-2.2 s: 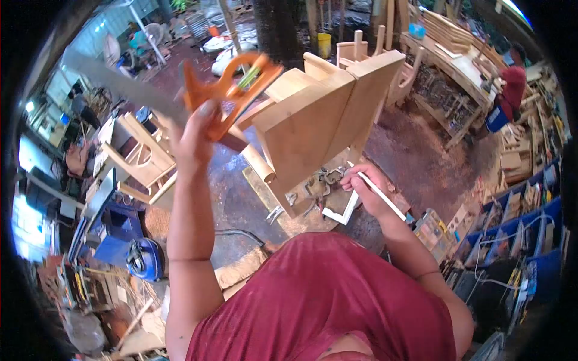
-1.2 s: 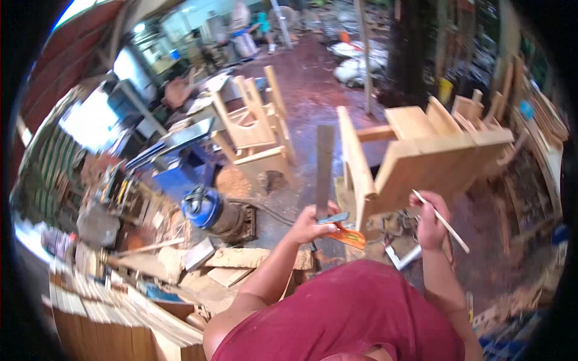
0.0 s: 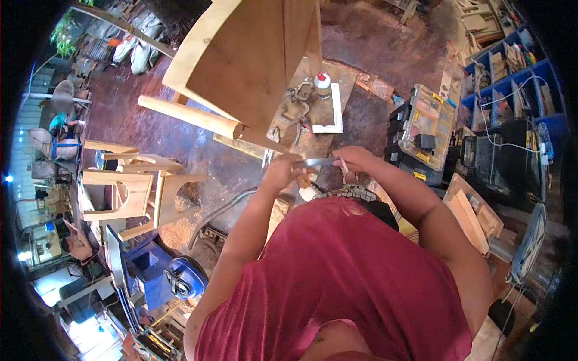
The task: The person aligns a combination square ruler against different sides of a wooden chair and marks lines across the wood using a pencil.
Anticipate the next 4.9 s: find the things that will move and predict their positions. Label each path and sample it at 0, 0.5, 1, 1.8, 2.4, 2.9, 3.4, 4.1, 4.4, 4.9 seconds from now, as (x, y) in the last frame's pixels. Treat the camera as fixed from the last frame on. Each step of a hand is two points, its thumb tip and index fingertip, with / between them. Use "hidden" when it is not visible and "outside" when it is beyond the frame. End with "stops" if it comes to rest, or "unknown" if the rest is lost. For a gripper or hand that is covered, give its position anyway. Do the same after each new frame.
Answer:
combination square with orange head and steel ruler: (310, 165) (303, 114) (292, 105) (311, 106) (374, 87) outside outside outside outside outside
long pale pencil: (344, 166) hidden hidden hidden (408, 119) outside (412, 7) (400, 8) outside outside
left hand: (300, 172)/(298, 160) (216, 153)/(198, 149) (226, 120)/(192, 119) (251, 109)/(199, 95) (359, 87)/(363, 63) outside outside outside outside outside
right hand: (336, 164)/(339, 160) (318, 121)/(319, 120) (294, 113)/(298, 104) (327, 134)/(328, 135) (397, 108)/(390, 111) outside outside outside/(371, 2) outside outside

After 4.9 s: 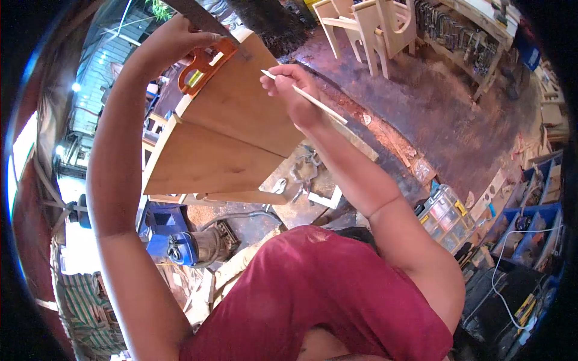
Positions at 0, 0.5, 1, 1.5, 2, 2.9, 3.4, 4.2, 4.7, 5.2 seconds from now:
combination square with orange head and steel ruler: (210, 52) (213, 53) (216, 53) (214, 54) (213, 56) (354, 105) (303, 33) (284, 46) stops
long pale pencil: (305, 96) (291, 91) (289, 92) (285, 95) (300, 89) (365, 131) (334, 48) (315, 44) stops
left hand: (218, 36)/(211, 43) (220, 35)/(216, 42) (221, 36)/(218, 38) (220, 34)/(216, 38) (217, 37)/(213, 42) (340, 103)/(336, 77) (294, 34)/(277, 30) (279, 41)/(276, 37) stops
right hand: (278, 75)/(270, 71) (262, 68)/(264, 62) (261, 65)/(264, 62) (257, 69)/(259, 66) (274, 63)/(273, 62) (329, 119)/(325, 115) (288, 49)/(282, 45) (279, 49)/(279, 50) (280, 47)/(279, 46) (281, 47)/(278, 44)

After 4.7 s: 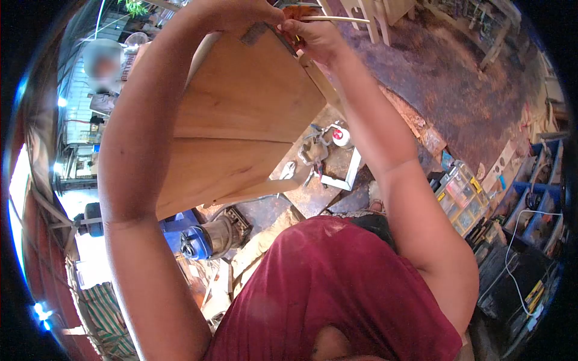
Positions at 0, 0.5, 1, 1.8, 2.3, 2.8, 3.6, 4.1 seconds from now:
combination square with orange head and steel ruler: (289, 18) (288, 17) (286, 14) (290, 6) stops
long pale pencil: (330, 19) (330, 17) (328, 17) (301, 104) (282, 99) stops
right hand: (283, 22)/(280, 21) (284, 22)/(278, 19) (282, 21)/(277, 19) (280, 84)/(276, 70) (265, 76)/(259, 63) stops

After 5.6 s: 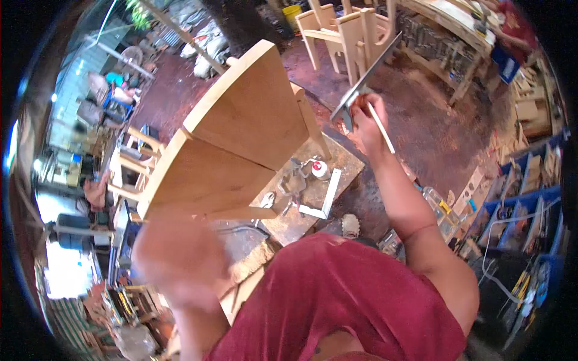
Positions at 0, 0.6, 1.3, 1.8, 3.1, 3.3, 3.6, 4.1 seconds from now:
combination square with orange head and steel ruler: (354, 97) (303, 187) (276, 217) (283, 219) (245, 272) (239, 271) (232, 269) (252, 245)
long pale pencil: (379, 125) (323, 218) (300, 247) (307, 249) (263, 268) (254, 273) (249, 270) (286, 210)
left hand: (234, 295)/(228, 276) (153, 356)/(154, 344) (146, 355)/(147, 345) (147, 355)/(148, 344) (242, 276)/(243, 273) (238, 276)/(239, 273) (230, 273)/(230, 269) (249, 247)/(252, 245)
right hand: (352, 104)/(361, 98) (298, 195)/(311, 189) (272, 226)/(288, 220) (281, 227)/(294, 221) (242, 270)/(250, 276) (236, 276)/(243, 269) (231, 274)/(236, 264) (258, 208)/(256, 209)

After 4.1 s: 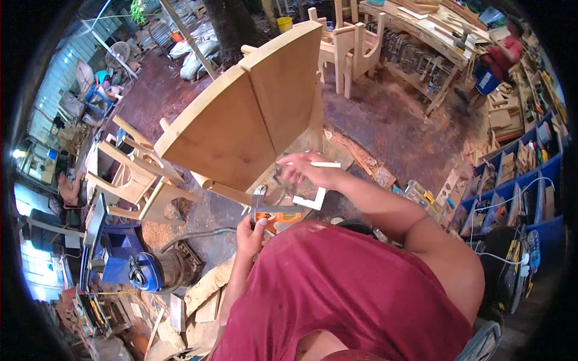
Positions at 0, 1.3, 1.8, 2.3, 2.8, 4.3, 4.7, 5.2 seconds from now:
combination square with orange head and steel ruler: (266, 216) (253, 234) (235, 271) (236, 277) (266, 228) (262, 235) (258, 229) (257, 222)
long pale pencil: (316, 164) (298, 191) (320, 223) (305, 219) (271, 217) (262, 225) (262, 221) (261, 215)
left hand: (264, 217)/(265, 216) (246, 240)/(246, 239) (233, 275)/(229, 275) (235, 279)/(232, 279) (261, 233)/(259, 231) (262, 237)/(262, 234) (260, 235)/(260, 230) (261, 228)/(264, 225)
right hand: (290, 161)/(281, 168) (281, 195)/(284, 198) (332, 218)/(333, 216) (313, 218)/(317, 220) (269, 226)/(268, 220) (262, 240)/(266, 231) (259, 236)/(256, 224) (268, 230)/(271, 219)

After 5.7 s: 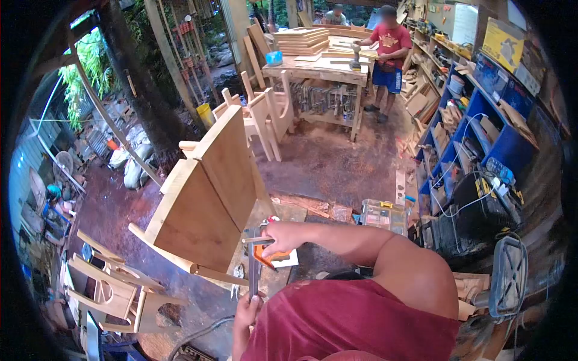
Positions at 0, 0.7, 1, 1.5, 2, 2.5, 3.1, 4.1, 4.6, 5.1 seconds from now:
combination square with orange head and steel ruler: (257, 257) (256, 253) (265, 256) (263, 262) (267, 261) (283, 248) (276, 256) (251, 294) (235, 296) (244, 289)
long pale pencil: (257, 239) (251, 238) (265, 246) (263, 253) (268, 253) (290, 231) (281, 241) (256, 289) (243, 284) (267, 256)
left hand: (258, 294)/(263, 295) (252, 304)/(260, 312) (253, 306)/(259, 313) (255, 309)/(259, 313) (252, 308)/(256, 311) (265, 291)/(271, 296) (266, 295)/(269, 304) (229, 309)/(234, 309) (228, 303)/(231, 301) (234, 299)/(232, 295)
right hand: (265, 255)/(270, 245) (262, 255)/(270, 246) (262, 264)/(268, 257) (258, 268)/(258, 259) (262, 268)/(263, 260) (291, 242)/(295, 239) (282, 250)/(282, 249) (246, 292)/(254, 294) (234, 286)/(245, 288) (265, 259)/(267, 267)

